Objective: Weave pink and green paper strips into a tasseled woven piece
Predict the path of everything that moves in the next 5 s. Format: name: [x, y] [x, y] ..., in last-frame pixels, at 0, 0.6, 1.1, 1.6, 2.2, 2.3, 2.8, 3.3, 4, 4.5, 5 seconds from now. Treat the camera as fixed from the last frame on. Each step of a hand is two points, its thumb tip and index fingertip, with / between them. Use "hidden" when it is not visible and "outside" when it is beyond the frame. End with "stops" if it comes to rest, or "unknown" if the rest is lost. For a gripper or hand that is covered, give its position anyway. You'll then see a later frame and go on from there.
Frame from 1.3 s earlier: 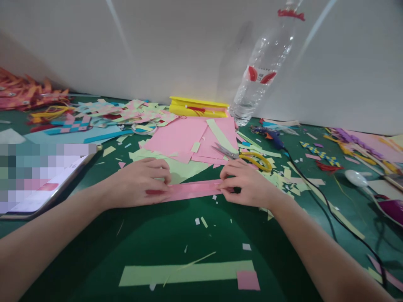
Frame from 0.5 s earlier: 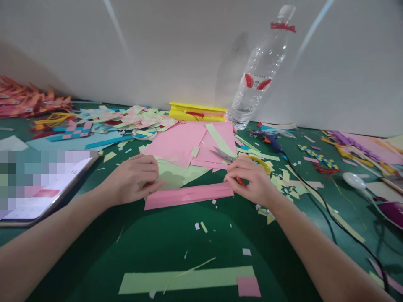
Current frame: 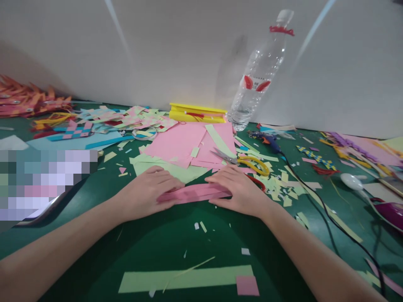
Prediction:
folded pink paper strip: [192, 193] [182, 166] [155, 162] [151, 162] [143, 169] [143, 172] [147, 181] [144, 185] [146, 185] [171, 165] [200, 166]
left hand: [179, 197]/[183, 191] [160, 190]/[156, 193] [194, 172]/[191, 180] [176, 164]/[172, 169] [175, 166]/[172, 171] [181, 171]/[177, 174] [195, 187]/[197, 188] [194, 185]/[193, 188] [191, 184]/[191, 187] [175, 166]/[172, 170] [175, 166]/[171, 170]
right hand: [210, 201]/[205, 183] [211, 175]/[212, 166] [194, 177]/[199, 163] [212, 169]/[214, 181] [232, 163]/[234, 141] [204, 180]/[211, 157] [196, 186]/[199, 191] [198, 182]/[198, 190] [199, 183]/[205, 192] [214, 167]/[217, 178] [233, 158]/[225, 161]

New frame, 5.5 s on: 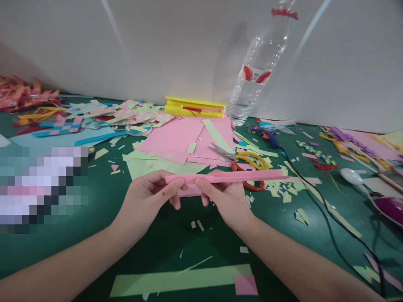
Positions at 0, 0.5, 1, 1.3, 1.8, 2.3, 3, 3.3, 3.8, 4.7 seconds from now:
folded pink paper strip: [225, 176] [229, 175] [223, 169] [227, 167] [223, 161] [204, 161] [184, 153] [178, 173] [161, 185] [154, 190]
red and yellow scissors: [235, 158] [235, 158] [235, 158] [235, 158] [235, 158] [235, 158] [235, 158] [235, 158] [236, 158] [239, 166]
left hand: [183, 180]/[183, 190] [184, 180]/[184, 190] [176, 173]/[174, 189] [182, 180]/[179, 184] [190, 186]/[187, 196] [180, 172]/[178, 181] [137, 141]/[138, 139] [151, 163]/[154, 160] [181, 181]/[183, 177] [187, 191]/[199, 186]
right hand: [196, 179]/[200, 189] [198, 178]/[201, 185] [208, 167]/[203, 175] [206, 170]/[204, 180] [206, 168]/[201, 171] [232, 146]/[232, 151] [226, 150]/[227, 149] [208, 163]/[210, 164] [241, 167]/[240, 157] [246, 181]/[246, 160]

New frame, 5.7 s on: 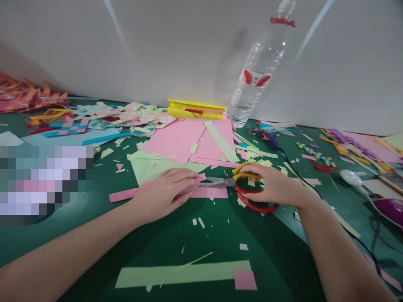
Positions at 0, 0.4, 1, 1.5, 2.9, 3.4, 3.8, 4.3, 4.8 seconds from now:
folded pink paper strip: [157, 188] [157, 188] [157, 187] [158, 187] [175, 188] [175, 190] stops
red and yellow scissors: [232, 182] [230, 181] [230, 183] [227, 185] [227, 186] [223, 185] [222, 186] [219, 189] [213, 190]
left hand: [192, 192]/[203, 182] [193, 210]/[202, 179] [193, 211]/[203, 178] [193, 217]/[202, 178] [185, 183]/[199, 180] [180, 183]/[199, 184] [178, 182]/[198, 184] [180, 183]/[198, 184] [183, 184]/[198, 184]
right hand: [244, 193]/[236, 176] [246, 192]/[235, 173] [246, 194]/[233, 176] [244, 195]/[231, 177] [243, 196]/[231, 177] [240, 196]/[228, 176] [237, 197]/[226, 178] [234, 199]/[223, 179] [229, 202]/[217, 182]

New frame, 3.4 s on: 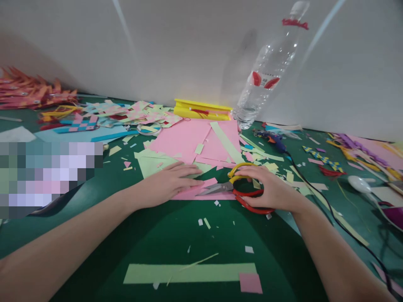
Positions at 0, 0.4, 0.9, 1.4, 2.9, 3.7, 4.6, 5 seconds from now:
red and yellow scissors: [229, 186] [228, 187] [225, 190] [220, 191] [226, 190] [222, 194] [214, 198] [210, 201]
left hand: [186, 183]/[205, 184] [184, 182]/[204, 184] [186, 183]/[203, 184] [189, 184]/[204, 184] [189, 193]/[204, 189] [185, 188]/[204, 186] stops
right hand: [245, 198]/[234, 177] [242, 199]/[232, 179] [239, 201]/[228, 180] [234, 203]/[223, 183] [241, 202]/[228, 184] [238, 204]/[224, 188] [232, 209]/[220, 187] [229, 211]/[216, 192]

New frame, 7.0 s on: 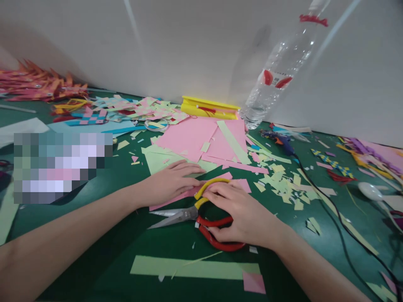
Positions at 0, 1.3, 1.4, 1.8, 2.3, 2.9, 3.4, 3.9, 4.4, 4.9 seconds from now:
folded pink paper strip: [190, 190] [198, 185] [198, 185] [199, 184] [200, 181] stops
red and yellow scissors: [193, 213] [252, 159] stops
thin pink paper strip: [233, 164] [233, 164] [233, 164] [233, 164] [233, 164] [221, 169] stops
left hand: [194, 186]/[203, 187] [196, 196]/[195, 184] [196, 196]/[195, 185] [193, 191]/[196, 185] [192, 186]/[195, 183] [192, 181]/[202, 168] [194, 184]/[204, 172] [195, 186]/[203, 174] [193, 183]/[201, 174] [191, 181]/[199, 173]
right hand: [210, 229]/[198, 202] [252, 167]/[260, 160] [254, 167]/[260, 161] [258, 165]/[257, 156] [240, 177]/[235, 166] [229, 190]/[225, 171] [220, 198]/[217, 172] [232, 190]/[227, 176] [232, 189]/[226, 180] [233, 188]/[227, 179]

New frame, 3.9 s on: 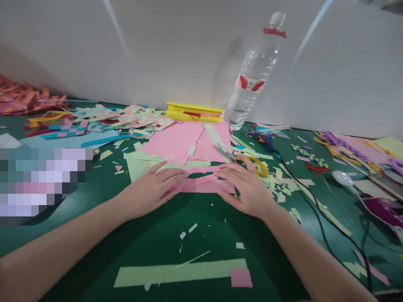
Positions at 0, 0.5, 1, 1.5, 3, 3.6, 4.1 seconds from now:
folded pink paper strip: [189, 184] [188, 183] [188, 183] [188, 184] [185, 187] [180, 189] [180, 188]
wide pink paper strip: [198, 189] [198, 189] [198, 189] [195, 191] [194, 194] stops
green paper sheet: [148, 164] [146, 164] [142, 164] [139, 164] [139, 167] stops
thin pink paper strip: [201, 169] [200, 170] [199, 171] [197, 175] [196, 175] [188, 180] [188, 178]
left hand: [180, 190]/[189, 178] [178, 188]/[187, 177] [176, 185]/[185, 176] [171, 178]/[174, 178] [176, 184]/[177, 185] [178, 191]/[183, 187] [178, 190]/[184, 188]
right hand: [216, 190]/[211, 177] [217, 189]/[211, 181] [218, 188]/[212, 180] [218, 188]/[214, 181] [218, 183]/[212, 174] [216, 138]/[215, 133] [208, 135]/[211, 131]

